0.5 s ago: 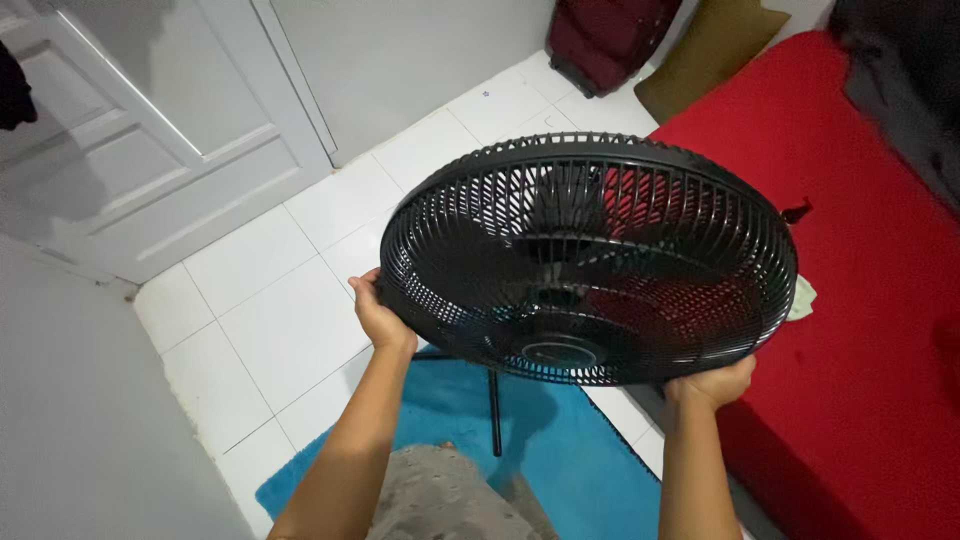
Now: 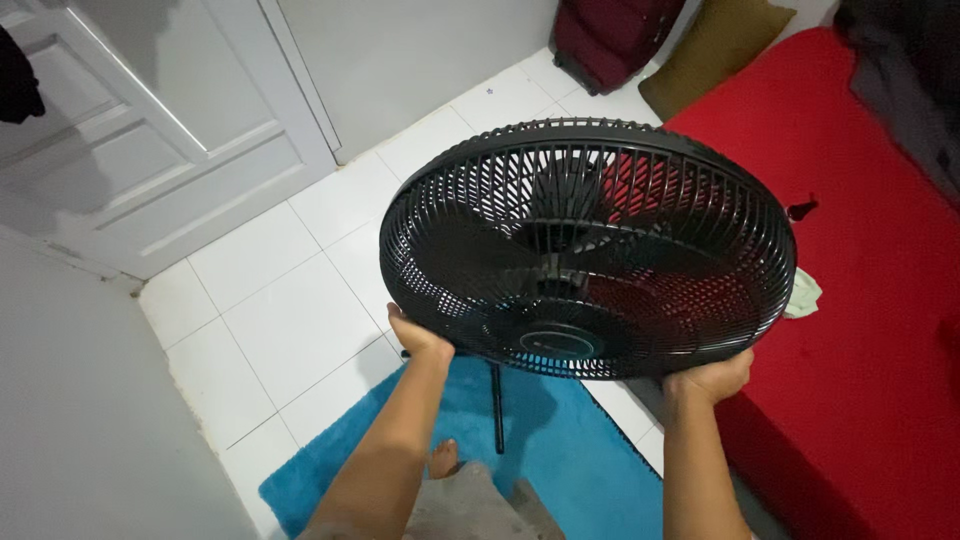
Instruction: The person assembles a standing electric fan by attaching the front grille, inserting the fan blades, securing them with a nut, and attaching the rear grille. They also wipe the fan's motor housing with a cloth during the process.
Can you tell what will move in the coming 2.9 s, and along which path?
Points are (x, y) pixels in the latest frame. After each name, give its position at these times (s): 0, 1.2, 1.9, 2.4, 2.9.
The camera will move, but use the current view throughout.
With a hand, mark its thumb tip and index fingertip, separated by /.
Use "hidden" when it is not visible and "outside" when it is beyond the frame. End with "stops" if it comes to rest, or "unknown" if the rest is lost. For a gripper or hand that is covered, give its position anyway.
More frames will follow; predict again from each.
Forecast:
black standing fan with round grille: (585, 255) (584, 259) (583, 257) (584, 269) (580, 276)
left hand: (391, 306)/(415, 278) (393, 311)/(412, 283) (406, 299)/(424, 284) (382, 234)/(397, 229) (392, 239)/(405, 236)
right hand: (746, 336)/(726, 315) (653, 363)/(640, 339) (773, 334)/(740, 311) (764, 334)/(729, 323) (732, 221)/(784, 175)

